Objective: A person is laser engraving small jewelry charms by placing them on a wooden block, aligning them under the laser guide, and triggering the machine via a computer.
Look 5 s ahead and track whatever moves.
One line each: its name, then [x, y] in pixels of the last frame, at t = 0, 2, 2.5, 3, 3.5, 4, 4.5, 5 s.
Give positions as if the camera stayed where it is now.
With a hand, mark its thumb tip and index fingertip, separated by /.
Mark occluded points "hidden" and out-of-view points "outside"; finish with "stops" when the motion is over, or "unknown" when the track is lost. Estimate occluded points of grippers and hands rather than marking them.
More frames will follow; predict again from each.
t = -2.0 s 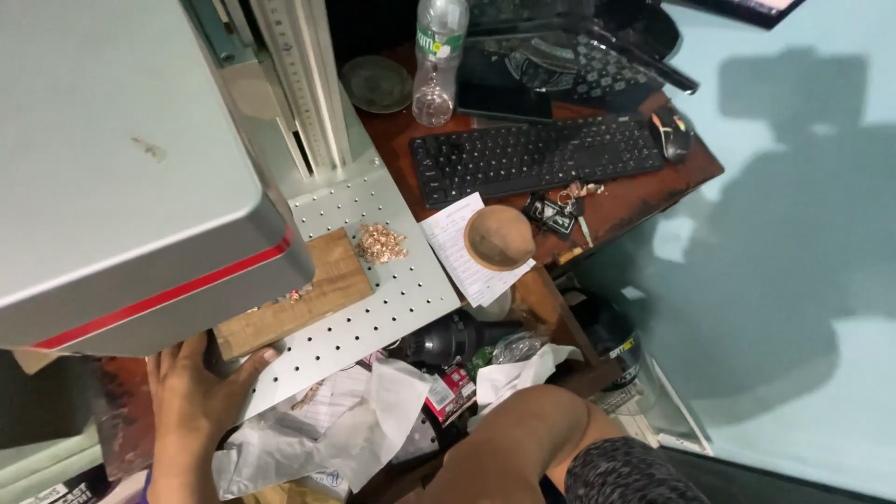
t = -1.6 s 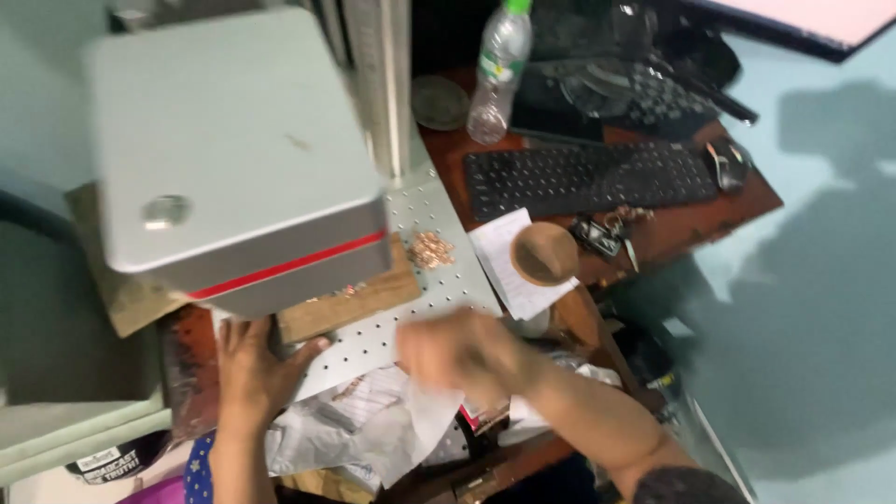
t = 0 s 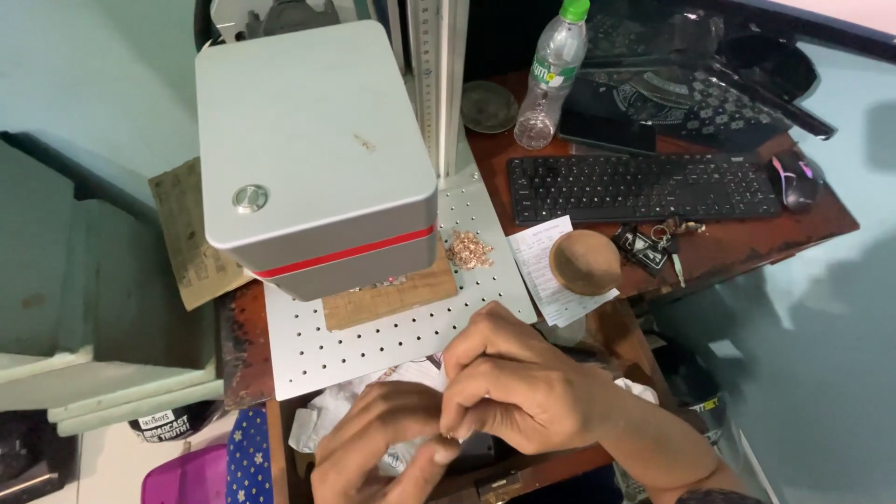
right hand: [454, 420]/[443, 420] [325, 285]/[342, 279] [360, 267]/[362, 251] [403, 292]/[401, 297] [392, 297]/[385, 287] [399, 295]/[390, 292] [389, 290]/[378, 286] [397, 264]/[394, 255]

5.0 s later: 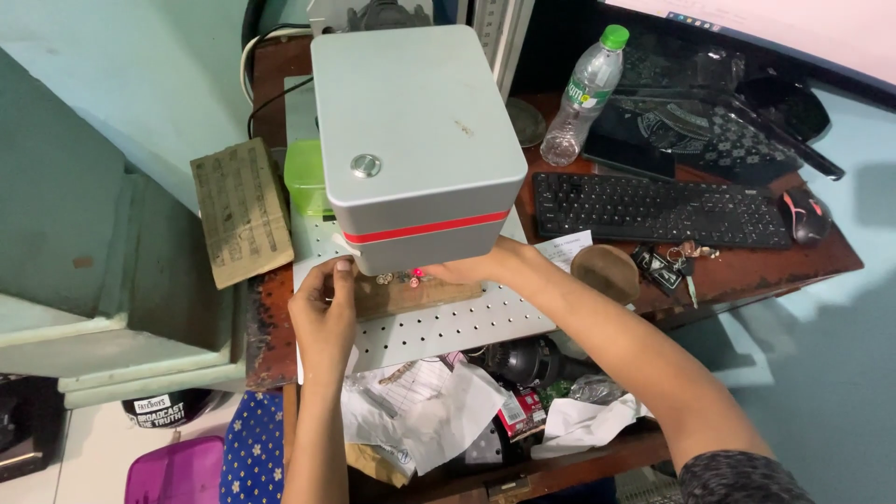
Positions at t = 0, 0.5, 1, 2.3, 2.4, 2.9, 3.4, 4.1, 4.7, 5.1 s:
left hand: [344, 265]/[352, 259] [340, 263]/[349, 258] [337, 263]/[345, 259] [315, 267]/[321, 276] [318, 268]/[324, 276] [394, 326]/[349, 261] [411, 328]/[347, 262] [398, 327]/[343, 277] [398, 328]/[342, 276] [401, 326]/[343, 269]
right hand: [422, 262]/[419, 254] [411, 271]/[410, 272] [373, 286]/[376, 291] [403, 271]/[420, 271] [404, 268]/[424, 269] [463, 276]/[459, 260] [454, 305]/[469, 252] stops

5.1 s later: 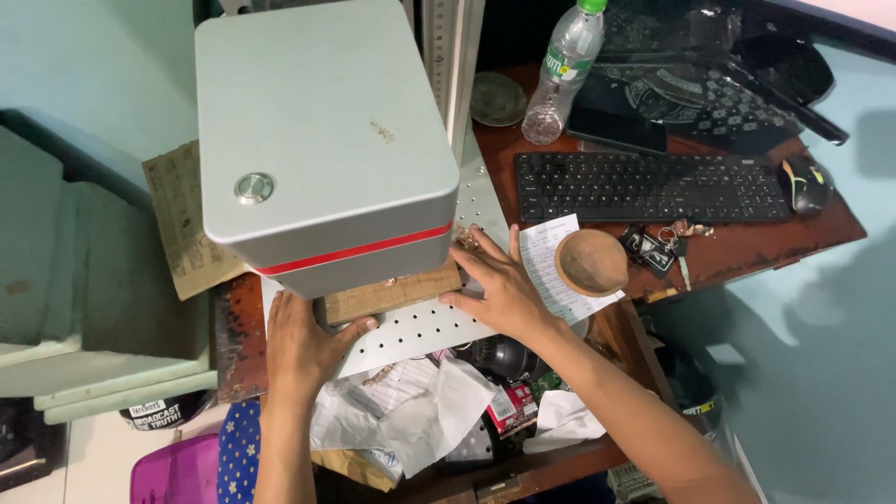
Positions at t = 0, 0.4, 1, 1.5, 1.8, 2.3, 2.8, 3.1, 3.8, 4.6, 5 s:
small rose-gold charm: [391, 281] [391, 281] [391, 281] [391, 281] [391, 281] [390, 277] [394, 281] [389, 370] [493, 451] [478, 348] hidden
left hand: [378, 328]/[314, 271] [379, 327]/[315, 272] [379, 327]/[318, 273] [378, 326]/[318, 269] [378, 325]/[317, 272] [378, 323]/[324, 271] [378, 339]/[318, 273] [378, 368]/[400, 360] [486, 441]/[486, 430] [403, 373]/[415, 364] [320, 294]/[315, 270]
right hand: [439, 299]/[444, 248] [439, 299]/[445, 246] [562, 181]/[556, 153] [531, 167]/[537, 150] [444, 246]/[436, 232] [396, 267]/[391, 257] [404, 275]/[398, 280] [403, 346]/[407, 354] [499, 413]/[480, 411] [489, 320]/[483, 334] [494, 242]/[495, 238]

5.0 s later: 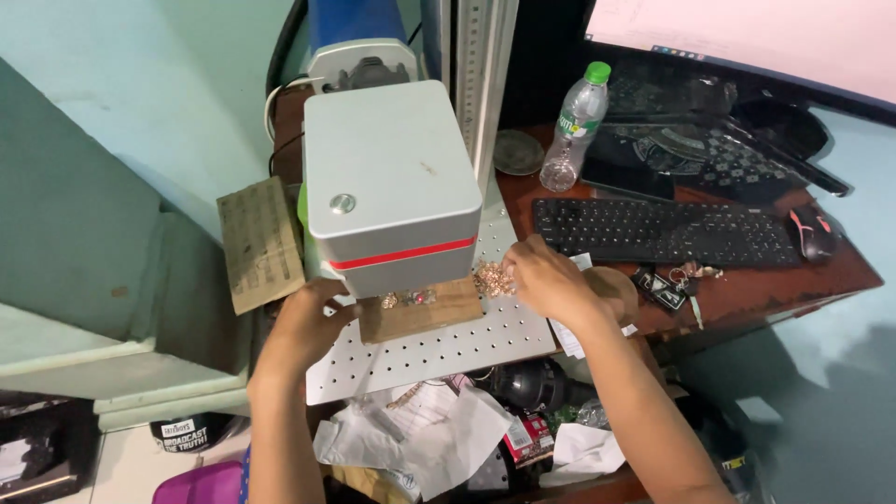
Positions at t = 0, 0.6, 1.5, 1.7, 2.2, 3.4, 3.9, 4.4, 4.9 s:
left hand: [360, 310]/[357, 289] [389, 314]/[382, 286] [388, 306]/[381, 304] [389, 308]/[382, 307] [386, 303]/[379, 299] [428, 316]/[426, 306] [422, 330]/[421, 314] [362, 279]/[362, 275] [339, 282]/[346, 284]
right hand: [514, 272]/[515, 269] [502, 266]/[497, 266] [452, 299]/[442, 295] [453, 300]/[444, 297] [452, 302]/[441, 302] [430, 316]/[423, 295] [432, 317]/[425, 311] [430, 306]/[425, 303] [426, 295]/[422, 294]

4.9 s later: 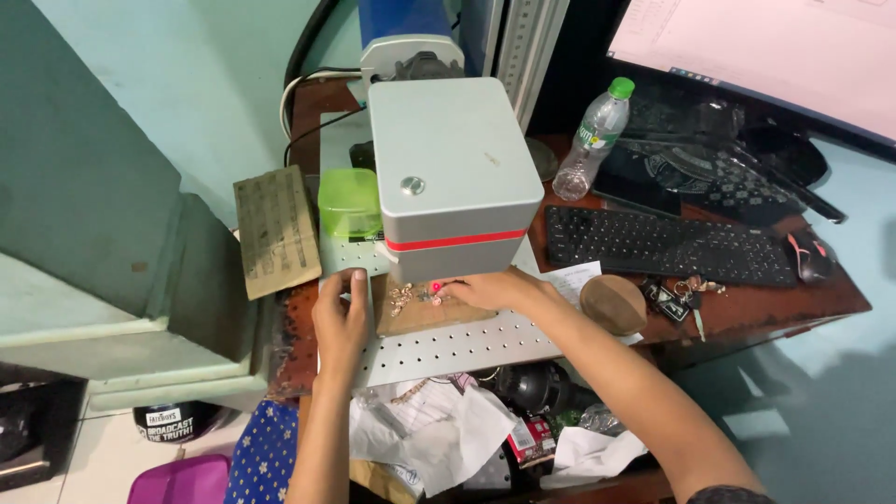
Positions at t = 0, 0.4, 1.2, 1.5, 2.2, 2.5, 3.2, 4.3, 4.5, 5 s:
left hand: [358, 272]/[363, 275] [358, 272]/[365, 276] [357, 272]/[364, 275] [358, 272]/[365, 276] [402, 305]/[366, 270] [411, 350]/[376, 277] stops
right hand: [440, 292]/[436, 291] [434, 298]/[426, 294] [438, 294]/[441, 288] [438, 294]/[444, 294] [469, 297]/[470, 269] [470, 331]/[486, 273] [475, 323]/[483, 276] stops

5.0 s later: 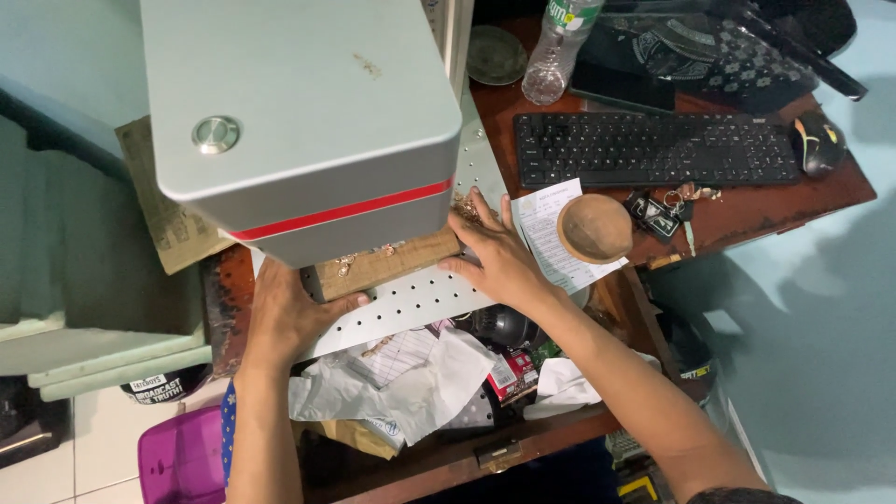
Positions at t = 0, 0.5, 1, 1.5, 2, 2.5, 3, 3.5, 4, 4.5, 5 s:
small rose-gold charm: [389, 251] [389, 251] [389, 251] [389, 251] [389, 251] [389, 251] [389, 251] [389, 251] [389, 251] [387, 245] [411, 286]
left hand: [368, 309]/[306, 233] [368, 308]/[302, 228] [382, 302]/[309, 231] [386, 302]/[310, 227] [380, 302]/[313, 233] [368, 305]/[313, 233] [368, 305]/[312, 225] [374, 312]/[302, 232] [378, 311]/[304, 228] [375, 312]/[303, 226] [381, 306]/[384, 298]
right hand: [439, 266]/[442, 208] [440, 267]/[444, 210] [438, 268]/[440, 208] [437, 265]/[437, 206] [439, 265]/[438, 208] [445, 267]/[454, 195] [559, 134]/[562, 102] [529, 136]/[539, 116] [413, 230]/[409, 217] [394, 242]/[385, 231] [422, 281]/[422, 280]

